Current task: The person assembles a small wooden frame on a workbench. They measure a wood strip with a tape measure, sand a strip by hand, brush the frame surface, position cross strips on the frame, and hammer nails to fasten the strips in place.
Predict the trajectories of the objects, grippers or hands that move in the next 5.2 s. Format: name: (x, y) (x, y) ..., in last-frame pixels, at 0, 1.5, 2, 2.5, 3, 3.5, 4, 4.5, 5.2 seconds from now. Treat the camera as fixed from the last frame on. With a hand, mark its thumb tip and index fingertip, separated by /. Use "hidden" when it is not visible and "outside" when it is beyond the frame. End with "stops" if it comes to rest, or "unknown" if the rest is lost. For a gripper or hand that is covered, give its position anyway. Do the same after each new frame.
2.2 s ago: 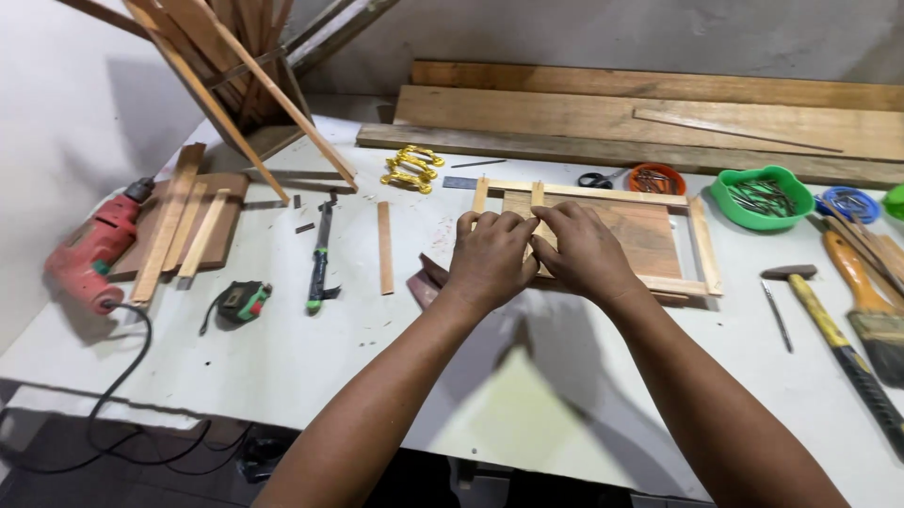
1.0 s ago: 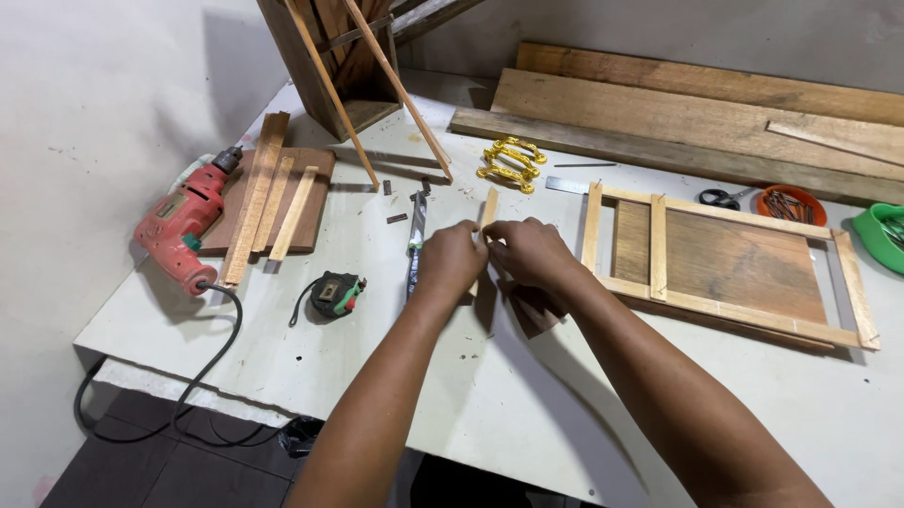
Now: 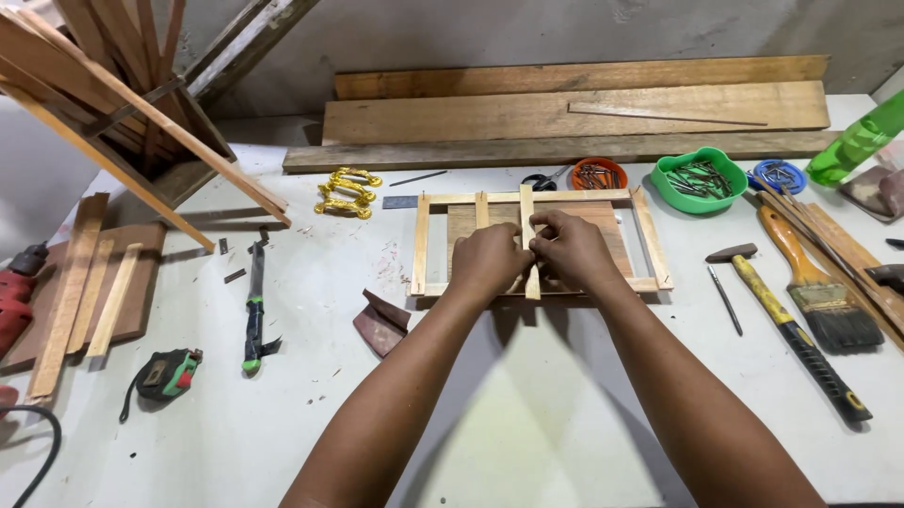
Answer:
green and black tape measure: (167, 374) (167, 374) (167, 374) (167, 374) (167, 374) (187, 357) (187, 353) (327, 268) (495, 214)
left hand: (528, 255)/(520, 232) (538, 256)/(529, 249) (540, 257)/(530, 249) (518, 249)/(510, 224) (331, 292)/(321, 260) (167, 380)/(150, 342) (170, 381)/(158, 342) (324, 291)/(321, 264) (496, 209)/(491, 211)
right hand: (532, 242)/(531, 220) (540, 244)/(539, 224) (542, 244)/(539, 225) (519, 237)/(518, 217) (326, 273)/(325, 252) (173, 365)/(163, 335) (179, 353)/(173, 332) (338, 277)/(338, 266) (535, 214)/(526, 210)

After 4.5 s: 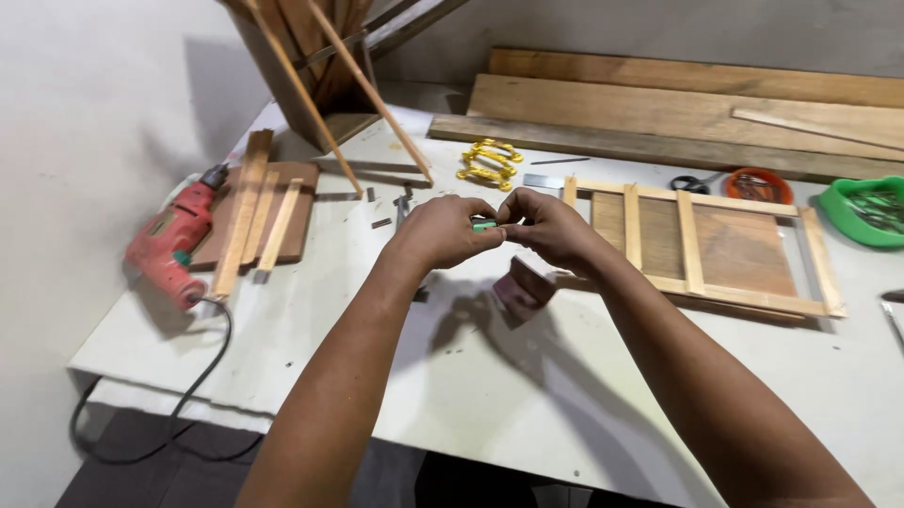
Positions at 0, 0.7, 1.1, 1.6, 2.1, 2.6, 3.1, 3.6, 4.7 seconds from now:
green and black tape measure: (482, 224) (644, 201) (640, 203) (632, 208) (628, 209) (626, 208) (624, 217) (615, 249) (622, 254)
left hand: (498, 240)/(489, 216) (656, 194)/(644, 197) (629, 190)/(621, 198) (624, 193)/(617, 202) (613, 197)/(608, 202) (613, 196)/(608, 201) (608, 206)/(604, 210) (600, 242)/(594, 249) (603, 243)/(599, 249)
right hand: (500, 232)/(500, 222) (695, 206)/(683, 202) (701, 201)/(697, 204) (709, 209)/(703, 212) (702, 212)/(698, 212) (698, 211)/(693, 211) (703, 218)/(699, 222) (700, 256)/(696, 259) (704, 259)/(700, 263)

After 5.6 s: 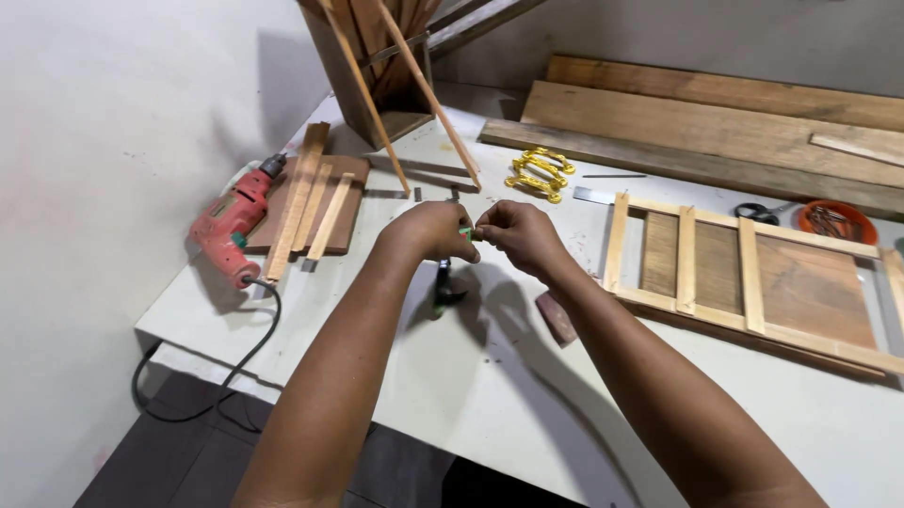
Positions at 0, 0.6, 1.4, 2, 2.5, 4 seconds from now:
short wooden cross strip: (750, 274) (750, 274) (750, 274) (770, 277) (770, 278) (771, 248)
green and black tape measure: (465, 231) (414, 254) (387, 273) stops
left hand: (470, 264)/(460, 230) (415, 264)/(404, 243) (652, 227)/(667, 205) (746, 217)/(769, 212) (754, 227)/(757, 223) (836, 226)/(851, 205)
right hand: (478, 232)/(481, 231) (420, 250)/(417, 241) (673, 238)/(673, 229) (773, 275)/(786, 252) (773, 277)/(783, 252) (851, 263)/(863, 241)

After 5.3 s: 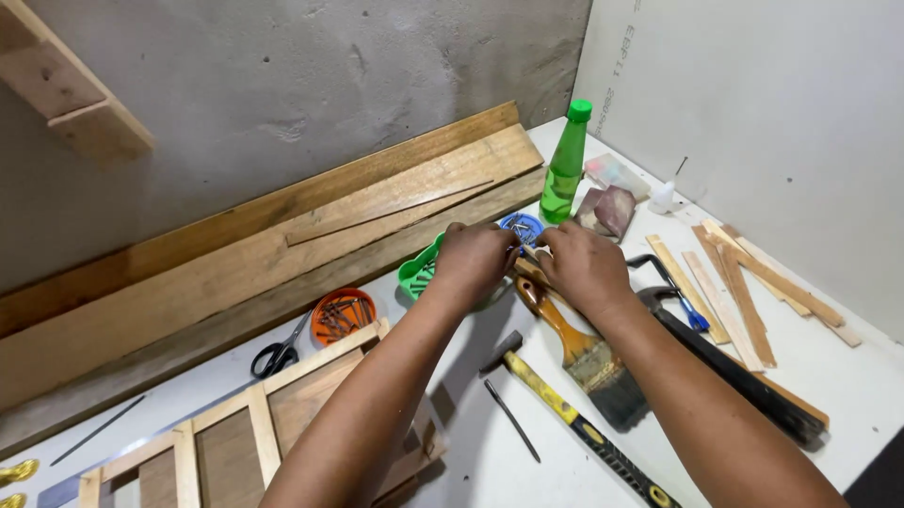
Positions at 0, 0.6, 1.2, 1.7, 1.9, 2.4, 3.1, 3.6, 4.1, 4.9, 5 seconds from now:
small metal nail: hidden hidden hidden hidden hidden (518, 214) (453, 286) (258, 420) (193, 435) (217, 429) (217, 428)
left hand: (518, 254)/(510, 252) (492, 219)/(494, 224) (493, 213)/(498, 217) (492, 220)/(497, 216) (490, 234)/(494, 217) (502, 219)/(498, 217) (453, 286)/(447, 275) (297, 380)/(291, 370) (246, 398)/(237, 392) (264, 403)/(260, 382) (266, 401)/(259, 382)
right hand: (543, 256)/(543, 241) (529, 219)/(523, 220) (518, 219)/(522, 219) (521, 218)/(523, 216) (523, 225)/(527, 220) (524, 218)/(528, 217) (464, 276)/(473, 271) (302, 361)/(310, 366) (259, 375)/(265, 378) (263, 376)/(276, 369) (258, 379)/(271, 371)

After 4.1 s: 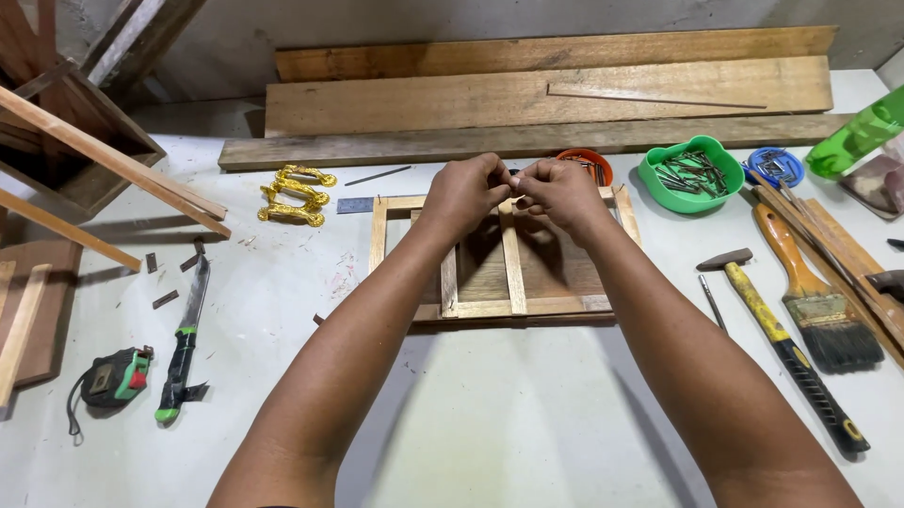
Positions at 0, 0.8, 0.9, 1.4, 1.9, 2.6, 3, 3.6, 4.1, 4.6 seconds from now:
small hammer with yellow and black handle: (780, 341) (780, 341) (780, 341) (780, 341) (780, 341) (780, 341) (780, 341) (780, 341) (728, 315) (744, 267)
small metal nail: (513, 182) (503, 197) (504, 196) (504, 196) (501, 197) (505, 198) (494, 199) stops
left hand: (512, 189)/(503, 183) (502, 208)/(498, 193) (503, 208)/(496, 193) (503, 205)/(495, 193) (505, 206)/(497, 194) (505, 209)/(499, 198) (512, 206)/(501, 188) (662, 254)/(662, 234) (748, 331)/(742, 318) (758, 291)/(768, 261)
right hand: (516, 180)/(516, 186) (510, 186)/(517, 186) (508, 185)/(515, 185) (505, 187)/(512, 186) (505, 193)/(510, 187) (511, 200)/(514, 189) (523, 196)/(527, 182) (669, 258)/(678, 242) (770, 341)/(766, 328) (768, 286)/(772, 261)

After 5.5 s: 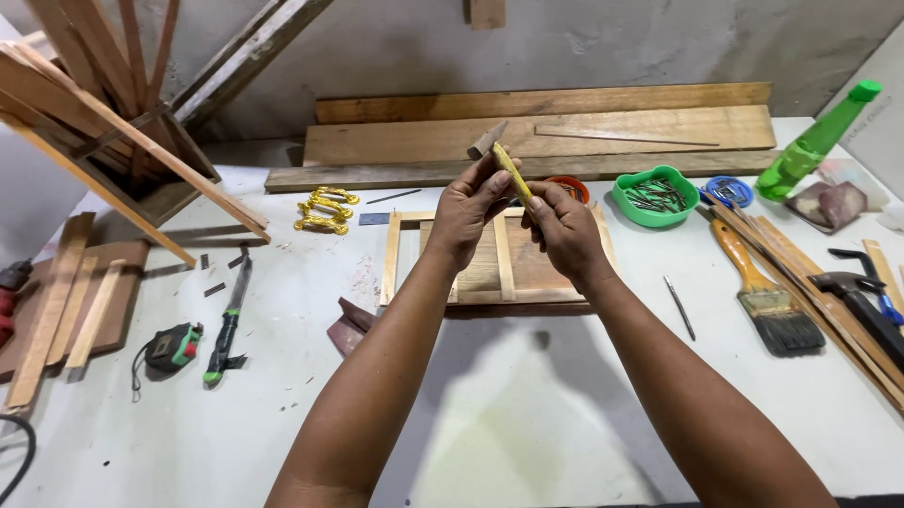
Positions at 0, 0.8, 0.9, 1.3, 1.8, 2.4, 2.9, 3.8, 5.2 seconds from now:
small hammer with yellow and black handle: (533, 205) (536, 211) (538, 212) (539, 223) (533, 226) (530, 221) stops
left hand: (503, 172)/(508, 152) (499, 201)/(489, 182) (499, 202)/(491, 188) (493, 223)/(484, 197) (496, 231)/(487, 208) stops
right hand: (531, 199)/(518, 192) (522, 206)/(525, 187) (526, 205)/(526, 189) (528, 216)/(521, 189) (522, 223)/(515, 193) (517, 221)/(509, 184) (523, 225)/(514, 186) (519, 224)/(512, 184) (522, 237)/(512, 195)

